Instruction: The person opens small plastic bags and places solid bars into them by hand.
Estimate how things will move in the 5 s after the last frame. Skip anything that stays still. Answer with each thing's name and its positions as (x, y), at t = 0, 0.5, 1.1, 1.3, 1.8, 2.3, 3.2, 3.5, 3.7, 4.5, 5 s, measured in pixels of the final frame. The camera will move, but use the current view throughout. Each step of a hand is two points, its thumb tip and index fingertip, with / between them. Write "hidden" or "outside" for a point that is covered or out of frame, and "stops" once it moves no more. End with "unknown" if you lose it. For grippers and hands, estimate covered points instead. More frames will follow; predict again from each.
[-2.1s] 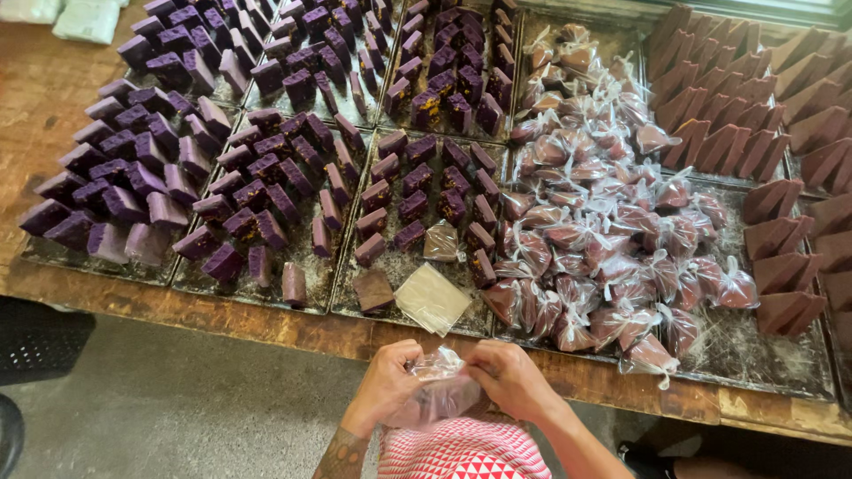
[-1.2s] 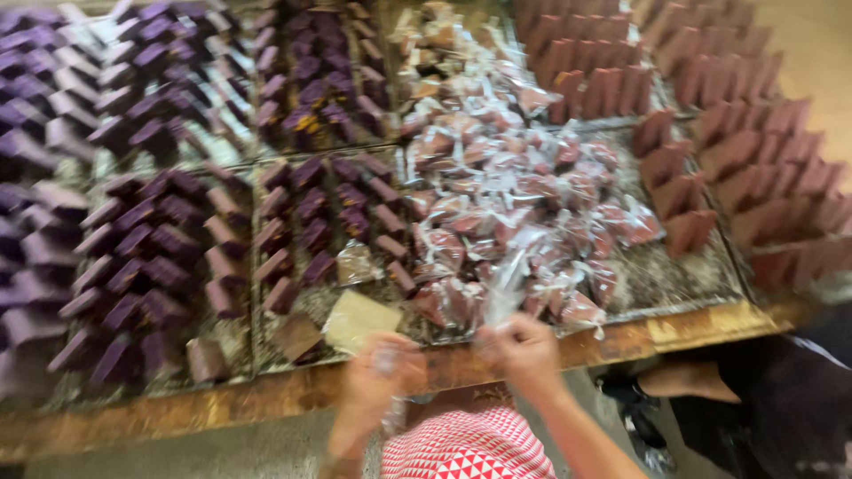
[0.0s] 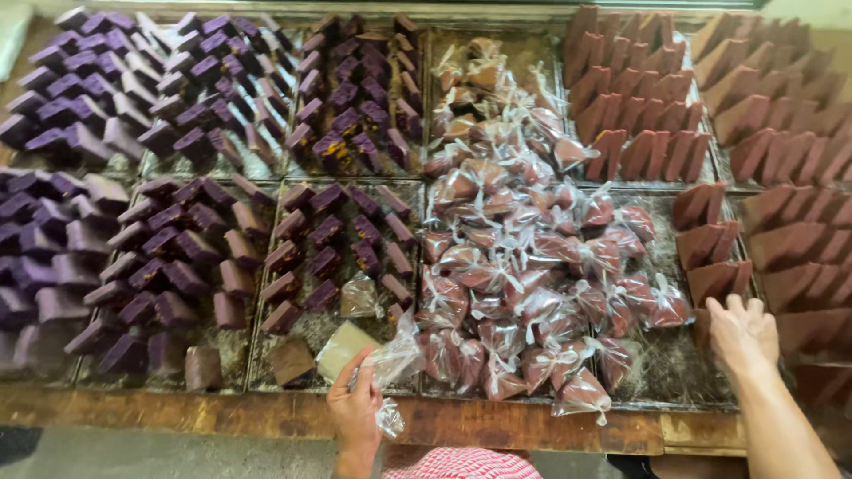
clear plastic bag: (395, 357) (390, 350) (350, 387) (342, 419) (344, 453) outside outside (327, 435) (346, 473) (472, 420) (685, 366)
reddish-brown bar: (726, 319) (700, 332) (361, 440) (354, 449) (340, 461) outside outside (324, 437) outside (470, 427) (685, 371)
clear plastic bag: (389, 418) (377, 422) (339, 472) outside hidden hidden hidden hidden hidden hidden (401, 432)
left hand: (370, 365)/(369, 347) (353, 370)/(356, 358) (333, 411)/(338, 388) (327, 445)/(338, 420) outside/(327, 446) (278, 454)/(277, 453) outside (320, 459)/(327, 451) (344, 473)/(348, 463) (467, 419)/(462, 418) (408, 402)/(413, 371)
right hand: (720, 327)/(714, 311) (692, 347)/(692, 332) (371, 458)/(377, 373) (354, 433)/(352, 402) (356, 449)/(363, 440) (339, 437)/(344, 435) (348, 476)/(347, 476) (330, 472)/(328, 470) (347, 464)/(347, 462) (479, 447)/(489, 453) (706, 369)/(695, 366)

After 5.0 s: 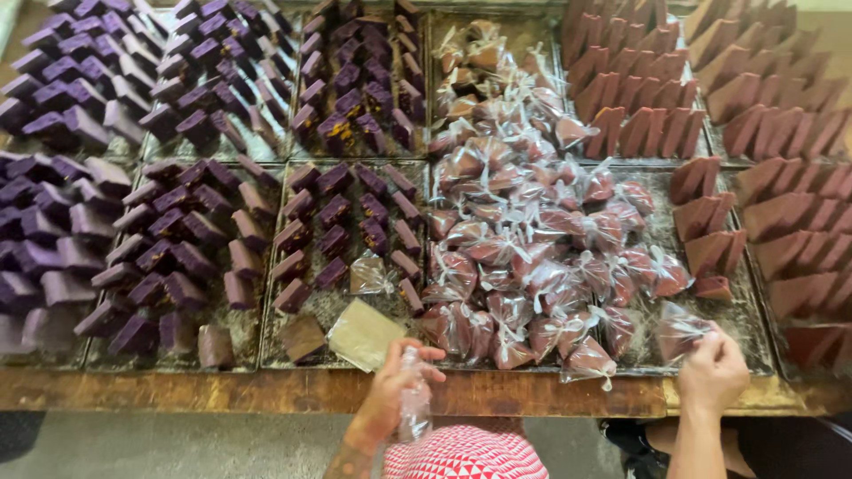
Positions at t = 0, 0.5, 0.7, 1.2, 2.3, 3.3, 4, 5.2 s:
clear plastic bag: (682, 333) (657, 333) stops
reddish-brown bar: (682, 338) (659, 336) stops
clear plastic bag: (414, 403) (412, 407) (413, 394) (415, 369) (460, 333) (388, 318) (324, 346) (351, 425)
reddish-brown bar: (712, 287) (712, 287) (712, 287) (712, 287) hidden (484, 284) (383, 355) (375, 414)
left hand: (420, 374)/(423, 345) (419, 379)/(420, 372) (403, 389)/(403, 370) (461, 400)/(453, 380) (428, 340)/(422, 332) (366, 322)/(367, 312) (304, 339)/(302, 318) (344, 454)/(333, 413)
right hand: (702, 334)/(691, 332) (430, 397)/(426, 362) (435, 381)/(442, 379) (450, 378)/(465, 386) (699, 270)/(720, 260) (501, 290)/(487, 271) (352, 387)/(353, 333) (377, 415)/(378, 410)

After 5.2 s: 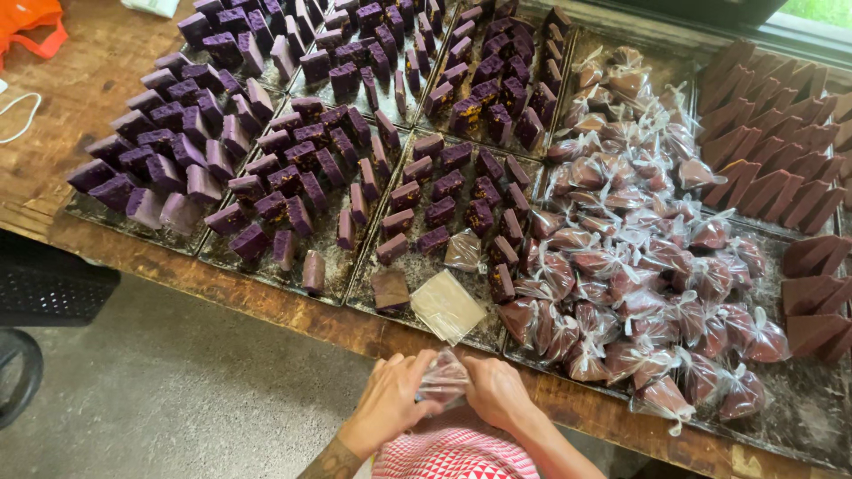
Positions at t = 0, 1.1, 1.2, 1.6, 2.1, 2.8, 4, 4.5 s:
clear plastic bag: (443, 378) (464, 373) (470, 385) (463, 357) (467, 389) (512, 402) (780, 400) (780, 400)
reddish-brown bar: (445, 383) (462, 383) (475, 392) (463, 360) (469, 399) (514, 410) (781, 403) (781, 403)
clear plastic bag: hidden hidden hidden hidden hidden hidden (444, 309) (422, 303)
left hand: (438, 399)/(435, 360) (440, 370)/(435, 371) (443, 373)/(437, 372) (449, 382)/(457, 380) (474, 391)/(474, 381) (548, 381)/(547, 383) (417, 334)/(413, 323) (399, 379)/(399, 372)
right hand: (464, 378)/(463, 374) (481, 381)/(486, 374) (481, 377)/(494, 376) (462, 385)/(458, 391) (486, 376)/(489, 372) (559, 394)/(569, 390) (663, 355)/(653, 346) (426, 326)/(429, 317)

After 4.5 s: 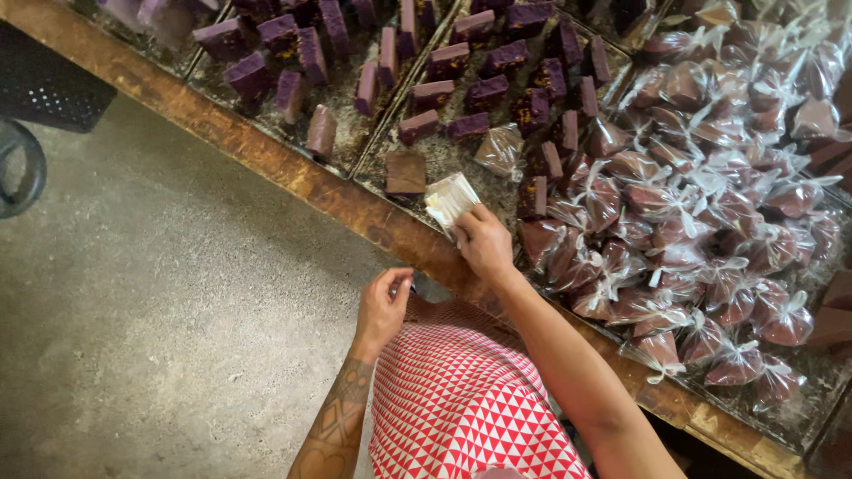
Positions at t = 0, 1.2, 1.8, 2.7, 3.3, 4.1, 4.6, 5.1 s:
clear plastic bag: (453, 202) (499, 271) (476, 265) (555, 281) (593, 258) (521, 198) (558, 228) (450, 277)
reddish-brown bar: outside outside outside outside outside outside (527, 291) (463, 290)
left hand: (409, 278)/(410, 270) (496, 243)/(489, 246) (462, 257)/(437, 254) (558, 330)/(556, 314) (559, 245)/(564, 236) (475, 205)/(475, 196) (546, 281)/(559, 264) (454, 310)/(461, 292)
right hand: (452, 230)/(458, 220) (544, 247)/(527, 242) (514, 261)/(518, 257) (554, 305)/(547, 323) (790, 317)/(798, 294) outside (538, 321)/(563, 237) (468, 313)/(465, 302)

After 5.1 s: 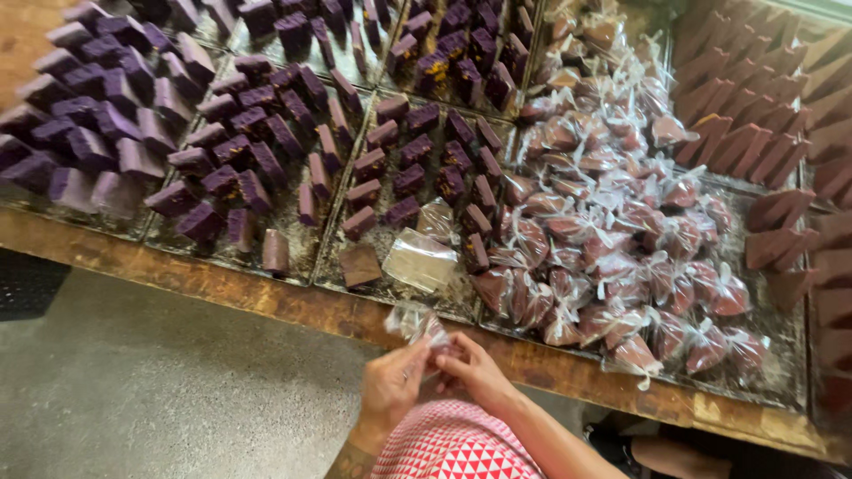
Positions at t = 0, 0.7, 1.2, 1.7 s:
clear plastic bag: (417, 327) (392, 387) (395, 316) (424, 403)
reddish-brown bar: (434, 338) (398, 375) (397, 318) (426, 409)
left hand: (426, 352)/(427, 335) (371, 395)/(379, 389) (380, 364)/(376, 362) (392, 373)/(391, 369)
right hand: (442, 356)/(438, 348) (414, 383)/(410, 373) (416, 365)/(408, 364) (441, 372)/(451, 370)

